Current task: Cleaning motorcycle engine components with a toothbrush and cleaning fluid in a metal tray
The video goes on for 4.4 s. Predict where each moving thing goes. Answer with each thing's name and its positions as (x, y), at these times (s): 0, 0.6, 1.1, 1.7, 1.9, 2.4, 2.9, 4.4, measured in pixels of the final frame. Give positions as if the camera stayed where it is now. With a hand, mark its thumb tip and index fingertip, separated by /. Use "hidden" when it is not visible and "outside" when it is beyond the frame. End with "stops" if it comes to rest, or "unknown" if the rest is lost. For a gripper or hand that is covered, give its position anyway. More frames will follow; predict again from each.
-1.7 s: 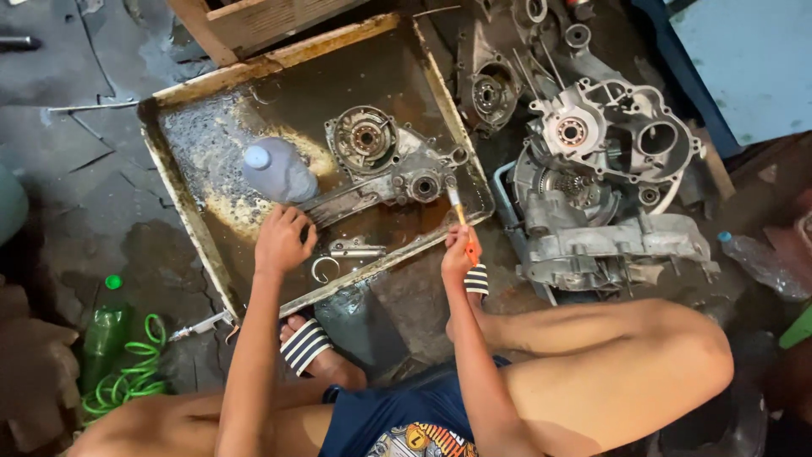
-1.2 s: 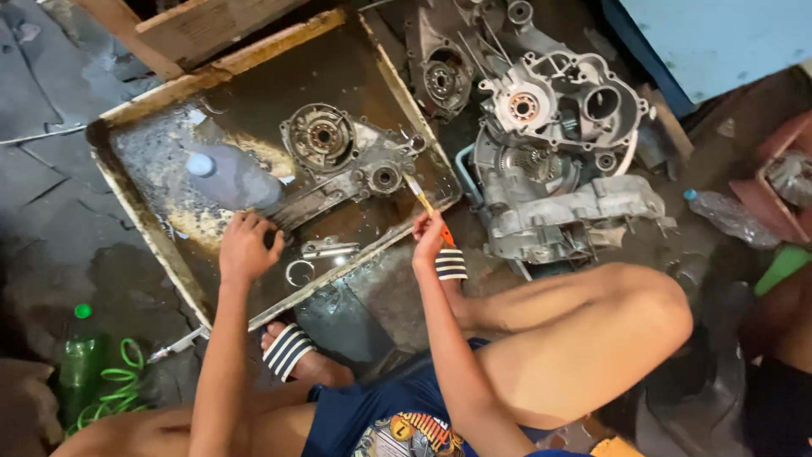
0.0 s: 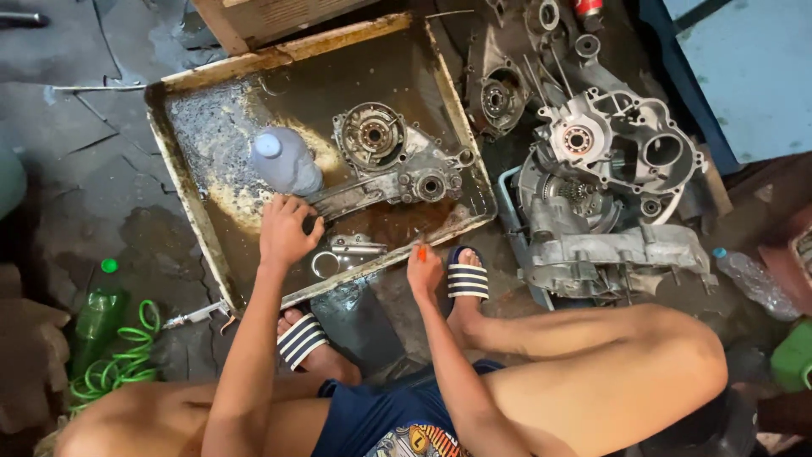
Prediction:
small orange-handled cleaning brush: (420, 249) (378, 187) (372, 135) (370, 139) (369, 139) (364, 142) (370, 141) (370, 136)
right hand: (419, 244)/(418, 256) (372, 189)/(373, 201) (363, 134)/(371, 147) (371, 150)/(379, 143) (374, 145)/(378, 137) (374, 147)/(375, 143) (378, 152)/(381, 143) (369, 145)/(379, 143)

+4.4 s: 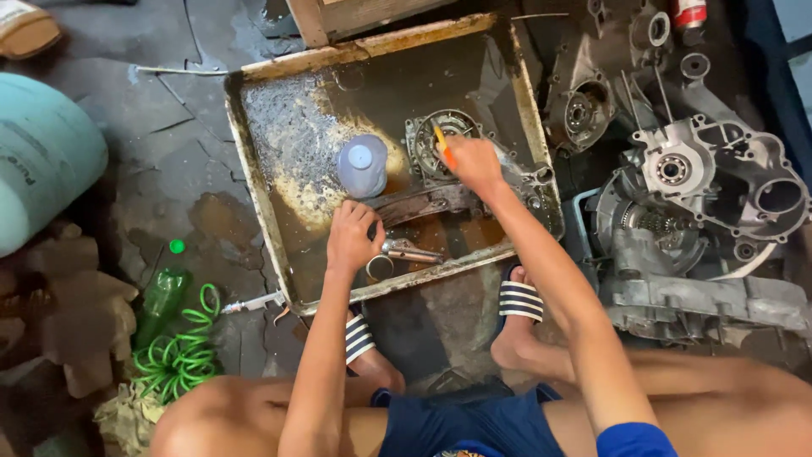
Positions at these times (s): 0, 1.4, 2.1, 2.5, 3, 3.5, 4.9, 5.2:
small orange-handled cleaning brush: (443, 143) (466, 137) (449, 148) (442, 134) (441, 132) (438, 132) (447, 128) (444, 136)
right hand: (440, 153)/(451, 151) (471, 146)/(476, 143) (450, 160)/(459, 155) (436, 142)/(453, 144) (431, 139)/(445, 150) (427, 138)/(443, 153) (434, 134)/(437, 154) (435, 136)/(439, 158)

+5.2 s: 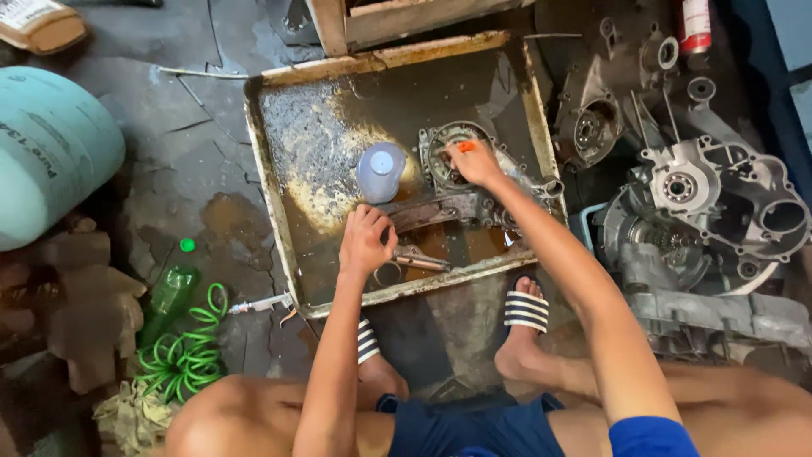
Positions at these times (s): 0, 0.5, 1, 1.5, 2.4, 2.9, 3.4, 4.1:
small orange-handled cleaning brush: (458, 149) (456, 141) (457, 144) (466, 153) (461, 153) (459, 165) (463, 164) (466, 167)
right hand: (449, 148)/(452, 170) (447, 147)/(471, 157) (447, 152)/(465, 164) (458, 160)/(473, 174) (451, 164)/(472, 172) (449, 173)/(465, 181) (453, 176)/(471, 182) (457, 176)/(473, 179)

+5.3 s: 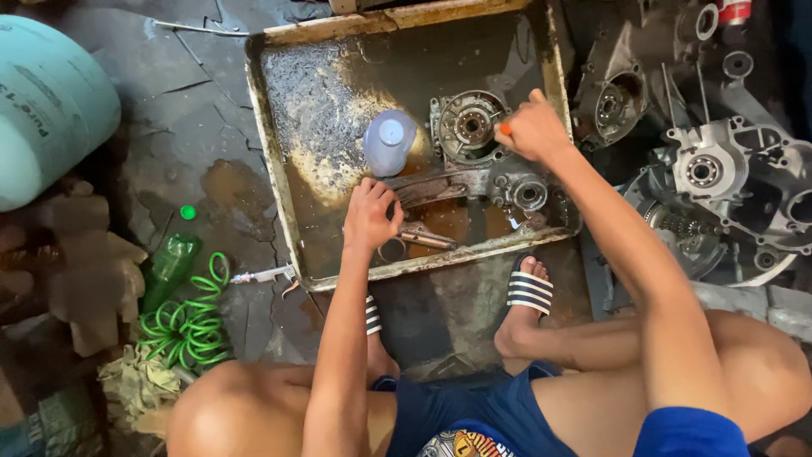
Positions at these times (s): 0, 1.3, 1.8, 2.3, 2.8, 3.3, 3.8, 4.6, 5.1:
small orange-handled cleaning brush: (504, 128) (500, 148) (501, 114) (480, 135) (483, 126) (438, 241) (443, 246) (460, 138) (460, 132)
right hand: (491, 135)/(516, 140) (494, 158)/(512, 154) (495, 118)/(523, 131) (488, 136)/(493, 142) (482, 126)/(494, 132) (446, 249)/(451, 248) (438, 251)/(445, 257) (446, 140)/(457, 149) (452, 128)/(463, 145)

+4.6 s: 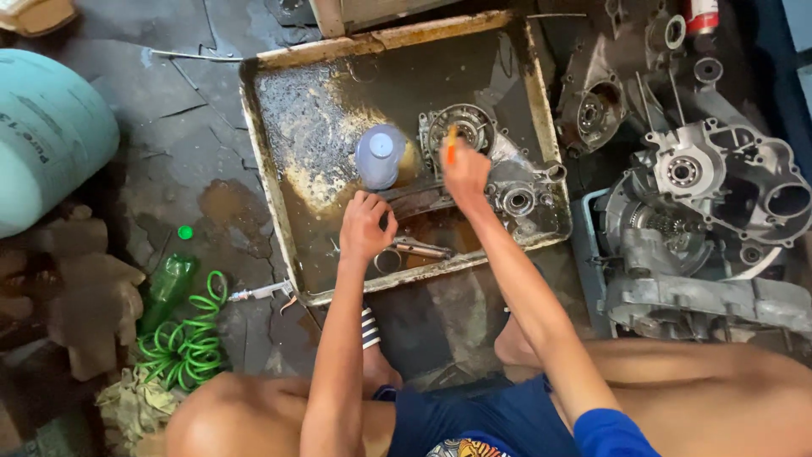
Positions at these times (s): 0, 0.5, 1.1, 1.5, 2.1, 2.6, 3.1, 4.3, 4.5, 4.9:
small orange-handled cleaning brush: (450, 143) (450, 138) (471, 131) (475, 133) (488, 120) (500, 111) (488, 128) (479, 136) stops
right hand: (437, 146)/(448, 155) (442, 135)/(454, 151) (461, 129)/(466, 144) (468, 128)/(470, 149) (475, 121)/(485, 136) (486, 115)/(507, 130) (479, 133)/(502, 141) (465, 145)/(474, 164) (466, 146)/(476, 158) (461, 148)/(467, 168)

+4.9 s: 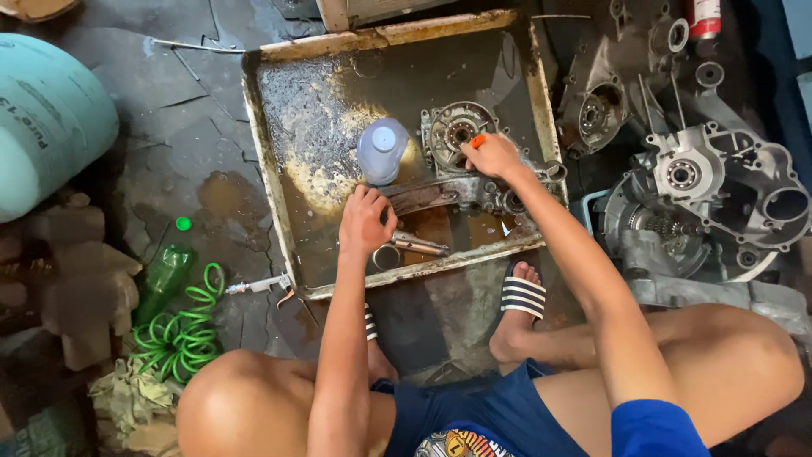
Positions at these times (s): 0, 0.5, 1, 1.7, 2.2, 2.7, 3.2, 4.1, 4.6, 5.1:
small orange-handled cleaning brush: (476, 142) (467, 150) (472, 148) (464, 145) (467, 143) (462, 152) (474, 129) (470, 117) (457, 121) (453, 118)
right hand: (461, 149)/(467, 169) (460, 157)/(477, 164) (463, 156)/(468, 172) (453, 152)/(469, 167) (448, 150)/(455, 165) (449, 158)/(465, 171) (459, 129)/(465, 154) (458, 122)/(471, 143) (448, 128)/(468, 141) (443, 122)/(461, 135)

